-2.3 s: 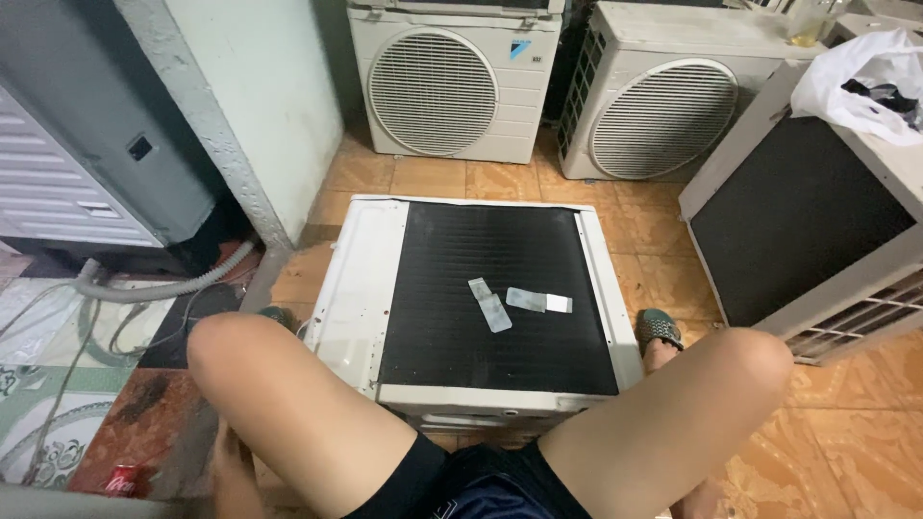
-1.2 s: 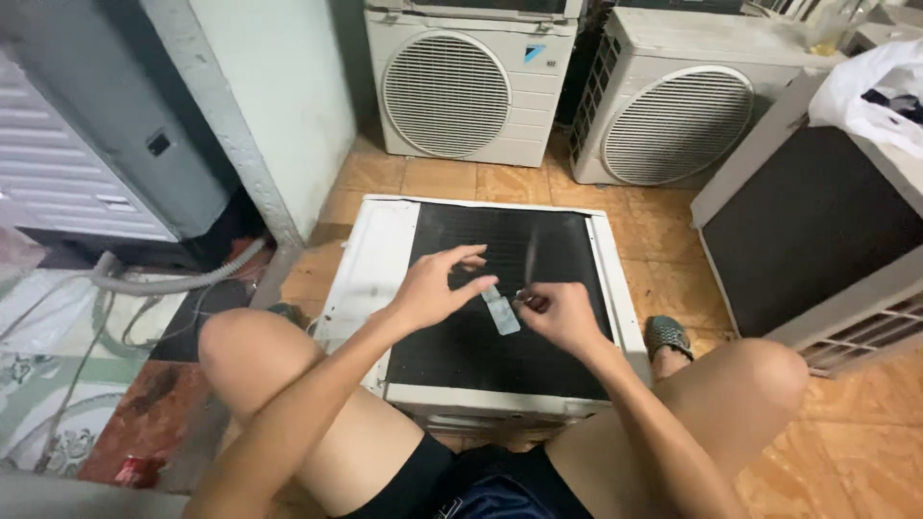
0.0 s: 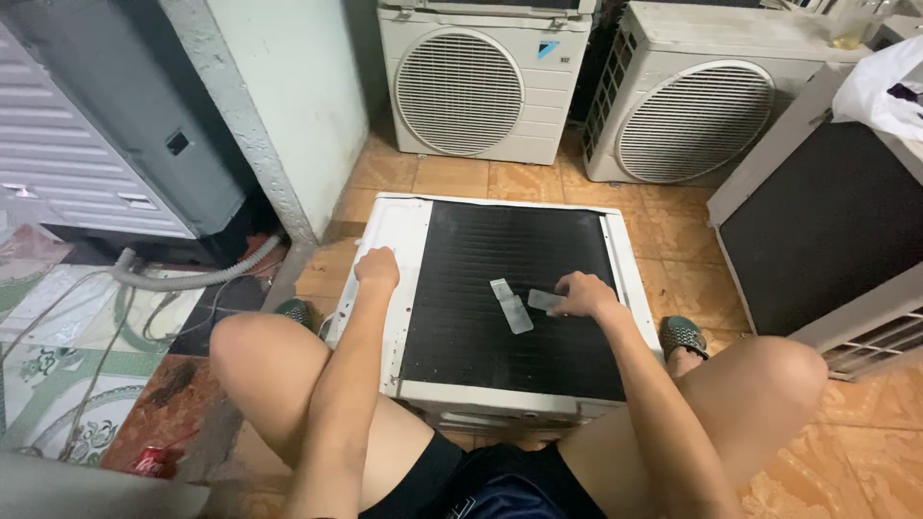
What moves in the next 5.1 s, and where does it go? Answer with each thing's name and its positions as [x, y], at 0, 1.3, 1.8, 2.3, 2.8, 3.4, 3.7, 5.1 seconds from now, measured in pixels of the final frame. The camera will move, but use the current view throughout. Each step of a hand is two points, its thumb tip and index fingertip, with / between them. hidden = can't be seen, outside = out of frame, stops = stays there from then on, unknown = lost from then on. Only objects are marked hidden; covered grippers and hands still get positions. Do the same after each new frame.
gray metal plate with white label: [551, 303] [551, 303] [552, 300] [556, 303] [559, 306] [558, 304] [556, 301] [595, 230]
plain gray metal plate: [512, 306] [512, 306] [512, 306] [513, 310] [513, 310] [508, 312] [508, 313] [499, 215]
left hand: [383, 268]/[383, 265] [373, 273]/[374, 270] [420, 271]/[397, 251] [531, 331]/[513, 281] [521, 325]/[510, 279] [516, 313]/[478, 281] [510, 314]/[471, 282] [502, 227]/[502, 219]
right hand: [555, 316]/[559, 294] [560, 318]/[567, 298] [560, 314]/[573, 297] [558, 318]/[573, 304] [559, 320]/[573, 309] [562, 316]/[565, 303] [561, 312]/[562, 300] [593, 239]/[598, 247]

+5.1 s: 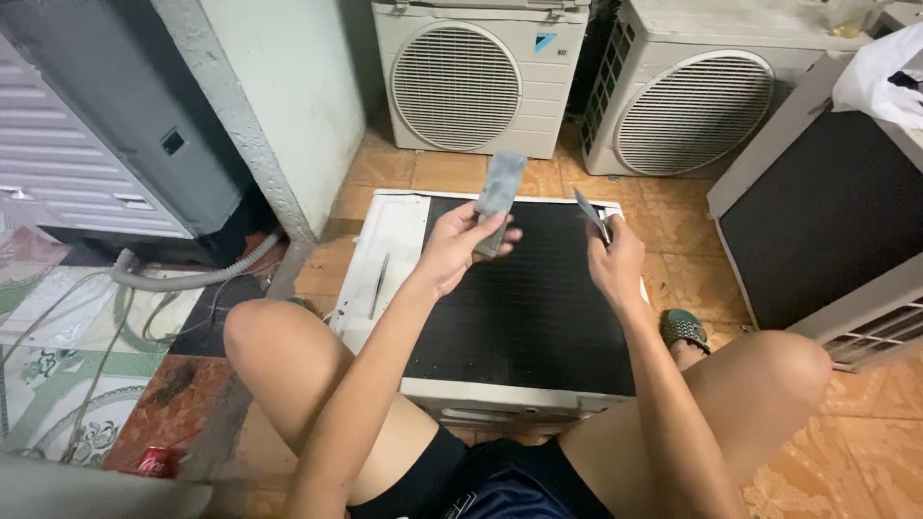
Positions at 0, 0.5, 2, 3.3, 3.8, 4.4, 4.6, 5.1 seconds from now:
gray metal plate with white label: [594, 219] [574, 237] [574, 242] [570, 242] [582, 236] [739, 354] [730, 373] [742, 359]
plain gray metal plate: [498, 202] [507, 211] [503, 234] [500, 235] [494, 225] [471, 214] [477, 216] [467, 215]
left hand: [501, 214]/[501, 207] [521, 238]/[514, 228] [466, 232]/[481, 218] [464, 235]/[480, 220] [474, 237]/[472, 222] [472, 234]/[450, 219] [477, 237]/[457, 217] [469, 235]/[448, 216]
right hand: [592, 227]/[597, 236] [570, 243]/[585, 252] [581, 259]/[595, 234] [582, 259]/[591, 236] [569, 252]/[602, 233] [728, 352]/[748, 349] [721, 376]/[730, 361] [729, 366]/[747, 346]

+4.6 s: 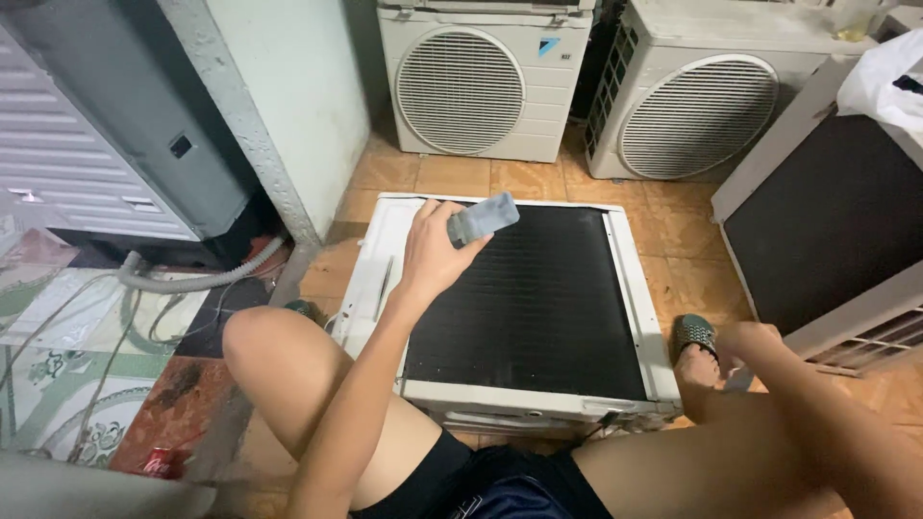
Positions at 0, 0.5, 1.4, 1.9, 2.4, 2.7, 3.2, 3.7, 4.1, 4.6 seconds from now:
gray metal plate with white label: [738, 376] [751, 362] [578, 279] [585, 237] [558, 270] [582, 274] [570, 284] [571, 286] [567, 285] [554, 292]
plain gray metal plate: [483, 219] [474, 218] [503, 237] [511, 226] [517, 245] [532, 270] [535, 280] [533, 279] [534, 281] [529, 288]
left hand: [483, 240]/[463, 220] [475, 238]/[455, 219] [484, 256]/[494, 222] [523, 256]/[489, 241] [528, 259]/[518, 251] [537, 267]/[534, 265] [535, 262]/[538, 275] [535, 264]/[541, 268] [542, 280]/[541, 270] [552, 302]/[542, 282]
right hand: [729, 379]/[739, 365] [737, 369]/[755, 349] [591, 293]/[599, 264] [583, 246]/[593, 262] [552, 262]/[554, 263] [582, 253]/[573, 264] [569, 255]/[562, 284] [565, 259]/[564, 292] [561, 260]/[568, 300] [552, 270]/[568, 314]

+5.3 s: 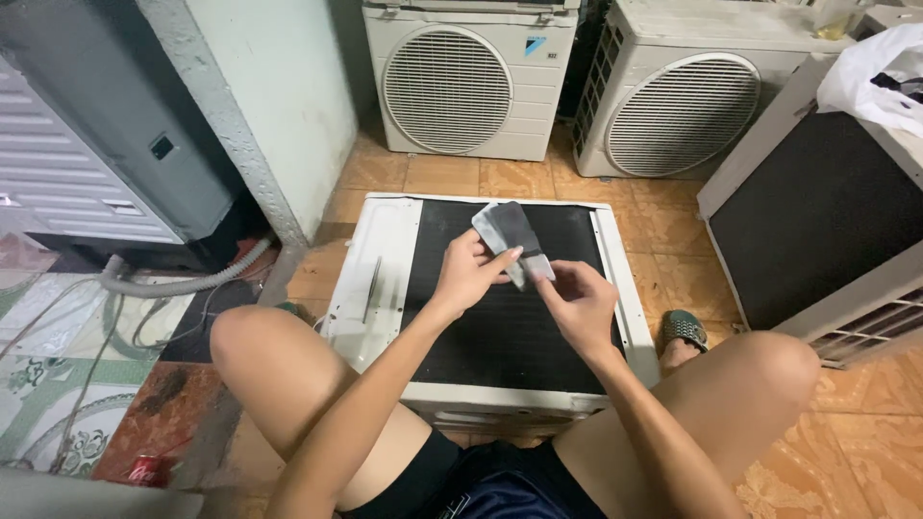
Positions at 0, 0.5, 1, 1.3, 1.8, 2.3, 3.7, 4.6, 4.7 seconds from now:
gray metal plate with white label: [522, 242] [519, 246] [520, 255] [512, 248] [513, 247] [520, 238] [660, 206] [658, 229] [642, 229]
plain gray metal plate: [490, 236] [495, 229] hidden hidden hidden [502, 229] [445, 224] [428, 215] [431, 214]
left hand: [519, 255]/[503, 237] [523, 259]/[513, 242] [524, 264]/[518, 258] [511, 250]/[507, 251] [518, 247]/[510, 240] [532, 272]/[513, 240] [446, 201]/[433, 196] [441, 209]/[428, 198] [455, 208]/[436, 184]
right hand: [533, 278]/[546, 270] [522, 282]/[530, 270] [521, 290]/[529, 265] [516, 291]/[537, 249] [510, 297]/[527, 271] [519, 292]/[530, 269] [717, 223]/[684, 225] [643, 213]/[644, 203] [610, 228]/[623, 206]

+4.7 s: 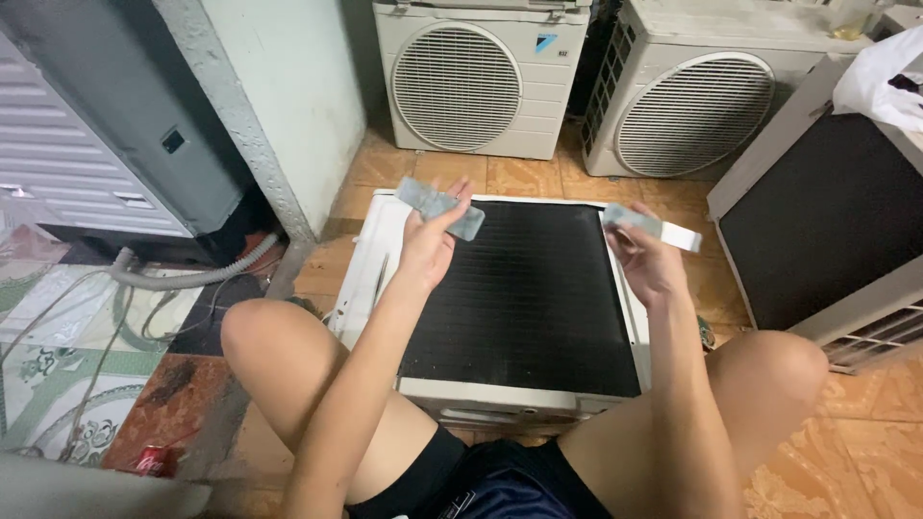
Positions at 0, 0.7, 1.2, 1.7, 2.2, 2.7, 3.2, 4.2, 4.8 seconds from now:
gray metal plate with white label: [653, 228] [575, 261] [573, 247] [608, 242] [589, 253] [551, 272] [553, 284] [560, 295] [561, 291]
plain gray metal plate: [440, 209] [491, 208] [494, 223] [484, 225] [493, 248] [478, 289] [483, 291] [480, 295] [497, 282]
left hand: [464, 204]/[446, 179] [493, 208]/[506, 171] [500, 221]/[515, 198] [499, 213]/[503, 197] [506, 244]/[504, 242] [509, 277]/[505, 291] [508, 289]/[505, 284] [514, 289]/[492, 278] [515, 293]/[519, 284]
right hand: [621, 225]/[634, 204] [576, 257]/[576, 241] [579, 253]/[576, 226] [581, 226]/[578, 225] [563, 247]/[564, 242] [526, 284]/[522, 301] [517, 291]/[522, 315] [523, 288]/[526, 310] [531, 297]/[531, 307]

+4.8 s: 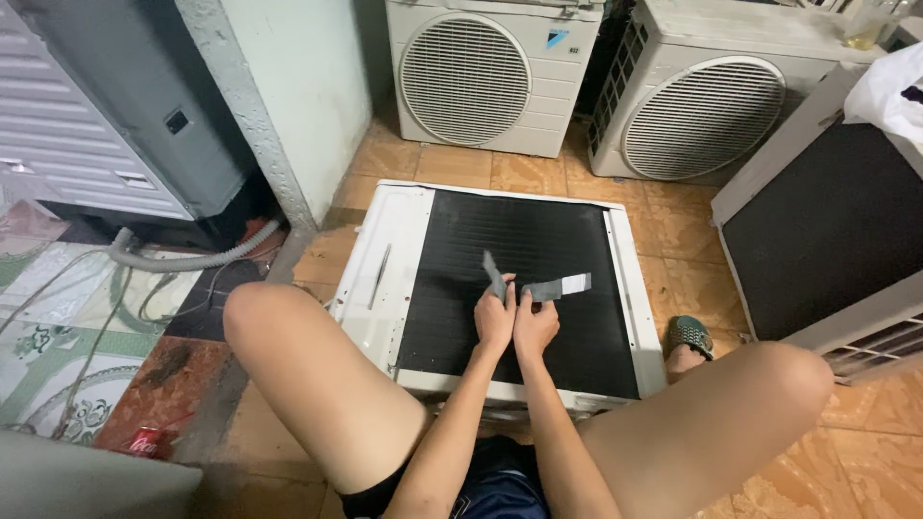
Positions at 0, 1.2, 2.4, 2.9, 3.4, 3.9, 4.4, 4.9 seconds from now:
gray metal plate with white label: [557, 287] [518, 289] [556, 285] [555, 285] [554, 284] [536, 277] [542, 279] [528, 281]
plain gray metal plate: [495, 275] [506, 302] [515, 288] [504, 286] [482, 282] [486, 280] [503, 282] [509, 282]
left hand: [511, 287]/[516, 278] [509, 293]/[503, 272] [501, 301]/[498, 275] [497, 290]/[498, 273] [498, 277]/[511, 288] [499, 280]/[499, 281] [505, 284]/[507, 287] [515, 289]/[508, 297]
right hand: [527, 292]/[527, 302] [518, 299]/[527, 282] [527, 297]/[528, 299] [529, 293]/[529, 288] [525, 291]/[526, 287] [525, 290]/[529, 293] [522, 285]/[521, 299] [522, 284]/[522, 299]

